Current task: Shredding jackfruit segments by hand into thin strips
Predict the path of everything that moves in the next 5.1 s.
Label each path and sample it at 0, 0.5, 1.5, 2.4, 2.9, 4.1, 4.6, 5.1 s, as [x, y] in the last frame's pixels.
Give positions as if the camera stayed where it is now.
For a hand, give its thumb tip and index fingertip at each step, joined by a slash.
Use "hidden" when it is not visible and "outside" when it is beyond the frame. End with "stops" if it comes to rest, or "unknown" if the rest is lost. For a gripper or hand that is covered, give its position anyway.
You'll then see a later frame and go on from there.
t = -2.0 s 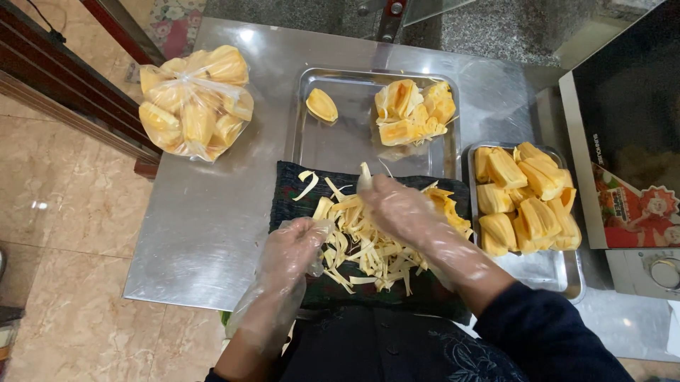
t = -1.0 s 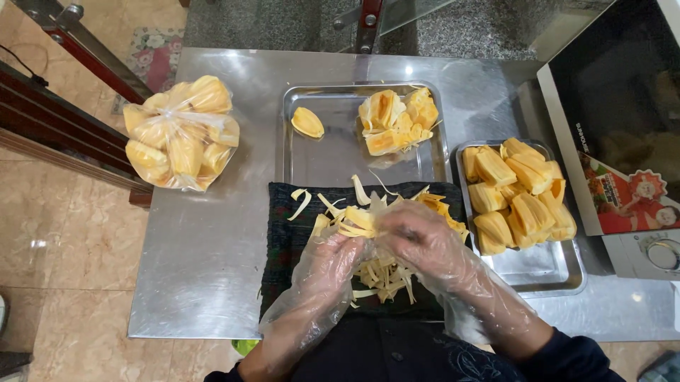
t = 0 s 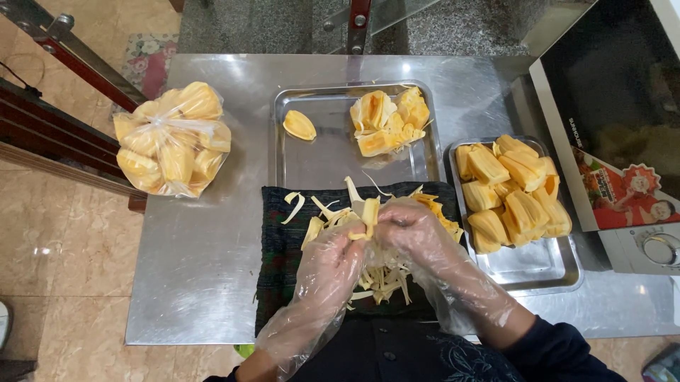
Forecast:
small yellow jackfruit piece: [369, 218] [376, 216] [515, 166] hidden hidden hidden hidden hidden
white tapered jackfruit strip: [353, 191] [353, 191] [353, 191] [353, 191] [353, 191] [356, 200] [389, 209] [389, 209]
left hand: [359, 241]/[375, 232] [335, 252]/[362, 242] [334, 248]/[335, 243] [300, 243]/[324, 245] [304, 256]/[303, 225] [261, 251]/[224, 210] [266, 249]/[224, 214] [260, 250]/[203, 216]
right hand: [373, 229]/[373, 235] [373, 229]/[358, 225] [507, 171]/[524, 176] [522, 158]/[519, 159] [435, 206]/[441, 218] [374, 228]/[367, 228] [408, 259]/[410, 254] [451, 222]/[443, 221]

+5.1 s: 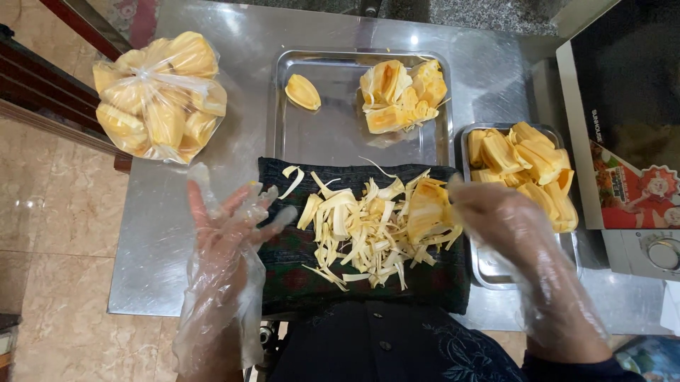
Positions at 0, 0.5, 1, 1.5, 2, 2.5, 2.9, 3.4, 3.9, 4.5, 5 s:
cluster of pale jackfruit fibres: [338, 210] [338, 210] [338, 210] [340, 205] [334, 202] [334, 206] [334, 205] [333, 205] [347, 210] [339, 205] [350, 202]
left hand: [249, 223]/[189, 182] [297, 218]/[290, 220] [329, 216]/[317, 229] [341, 222]/[322, 239] [329, 214]/[329, 210] [312, 212]/[314, 211] [309, 205]/[315, 226] [311, 212]/[306, 224] [336, 232]/[338, 227] [327, 228]/[301, 218] [355, 229]/[360, 229]
right hand: [455, 208]/[446, 206] [468, 202]/[466, 194] [473, 206]/[474, 193] [492, 202]/[492, 193] [493, 204]/[492, 193] [487, 201]/[487, 192] [487, 200]/[486, 191] [487, 199]/[487, 187] [469, 208]/[464, 178] [474, 213]/[479, 200] [434, 219]/[449, 214]

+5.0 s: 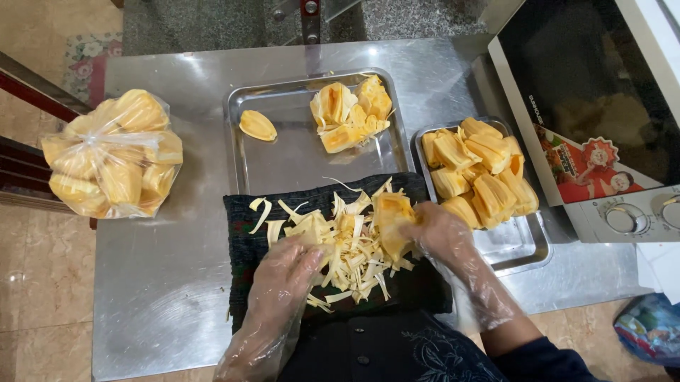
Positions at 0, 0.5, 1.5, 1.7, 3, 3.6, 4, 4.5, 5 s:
large fibrous jackfruit segment: [393, 223] [338, 227] [324, 233] [330, 234] [313, 225] [336, 238] [338, 245] [319, 239] [295, 246]
left hand: [318, 253]/[326, 252] [350, 242]/[322, 201] [329, 241]/[301, 206] [336, 240]/[306, 203] [292, 213]/[304, 199] [325, 227]/[333, 204] [329, 227]/[334, 217] [304, 225]/[327, 198] [267, 227]/[309, 209]
right hand: [398, 228]/[412, 220] [352, 261]/[360, 207] [336, 269]/[337, 229] [343, 268]/[345, 227] [372, 246]/[366, 195] [353, 247]/[349, 237] [357, 247]/[350, 236] [376, 219]/[378, 206] [377, 221]/[372, 211]

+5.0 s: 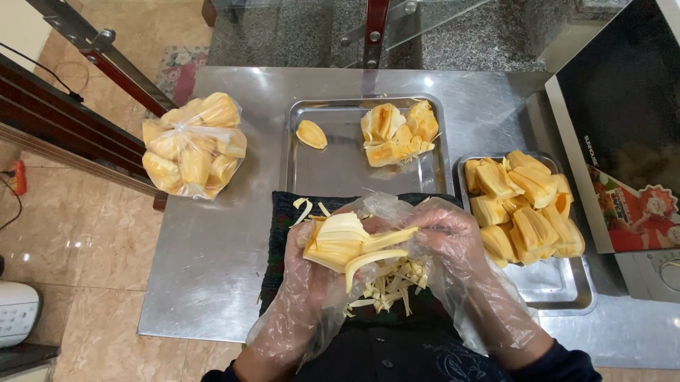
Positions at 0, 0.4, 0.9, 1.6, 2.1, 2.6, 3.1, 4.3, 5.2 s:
large fibrous jackfruit segment: [337, 243] [338, 252] [330, 243] [362, 261] [359, 269] [361, 271] [366, 283] [379, 258] [332, 258]
left hand: [317, 220]/[356, 211] [323, 230]/[363, 216] [319, 227]/[347, 214] [362, 244]/[375, 236] [366, 233]/[378, 241] [374, 242]/[371, 244] [388, 268]/[387, 269] [388, 261]/[381, 256] unknown
right hand: [416, 234]/[412, 225] [419, 237]/[417, 229] [444, 203]/[448, 200] [419, 228]/[417, 214] [417, 232]/[418, 215] [433, 228]/[436, 192] [401, 259]/[390, 254] [403, 255]/[390, 235] [420, 233]/[417, 210]

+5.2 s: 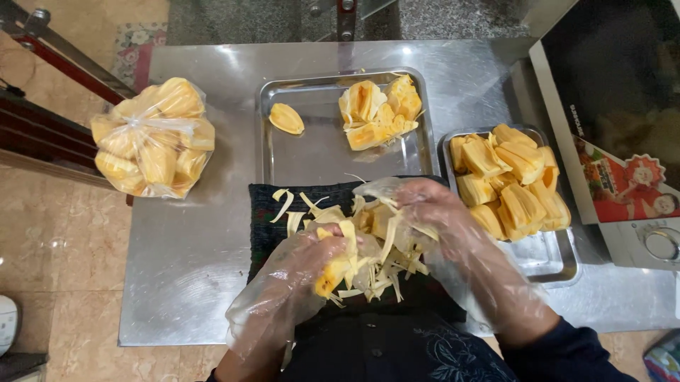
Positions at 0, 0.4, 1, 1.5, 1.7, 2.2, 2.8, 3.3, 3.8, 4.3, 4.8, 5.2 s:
large fibrous jackfruit segment: [313, 249] [291, 252] [281, 253] [332, 242] [329, 242] [335, 250] [340, 247] [342, 243] [330, 246] [323, 253] [326, 263] [333, 262]
pale-striped jackfruit pod: [380, 221] [371, 219] [358, 224] [371, 225] [382, 219] [387, 217] [392, 214] stops
right hand: [405, 214]/[401, 190] [396, 234]/[358, 202] [362, 244]/[342, 185] [377, 259]/[369, 190] [394, 243]/[384, 175] [342, 243]/[358, 223] [537, 163]/[546, 187] [491, 177]/[523, 137] [529, 187]/[583, 106] [366, 245]/[345, 224] [335, 268]/[333, 248] [395, 269]/[354, 239]

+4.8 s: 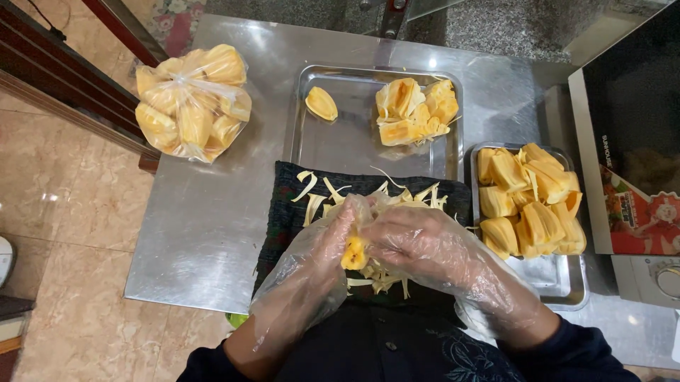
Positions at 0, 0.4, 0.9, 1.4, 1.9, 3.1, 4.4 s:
large fibrous jackfruit segment: [355, 250] [359, 252] [363, 249] [368, 248] [374, 248] [377, 233] [386, 236]
left hand: [366, 183]/[379, 213] [358, 203]/[389, 211] [361, 198]/[378, 213] [364, 202]/[378, 196] [382, 199]/[385, 192] [396, 257]/[370, 187] [396, 259]/[380, 191]
right hand: [364, 257]/[365, 237] [418, 268]/[384, 233] [373, 244]/[364, 234] [381, 239]/[370, 233] [381, 245]/[379, 237] [391, 238]/[390, 235] [393, 245]/[410, 241]

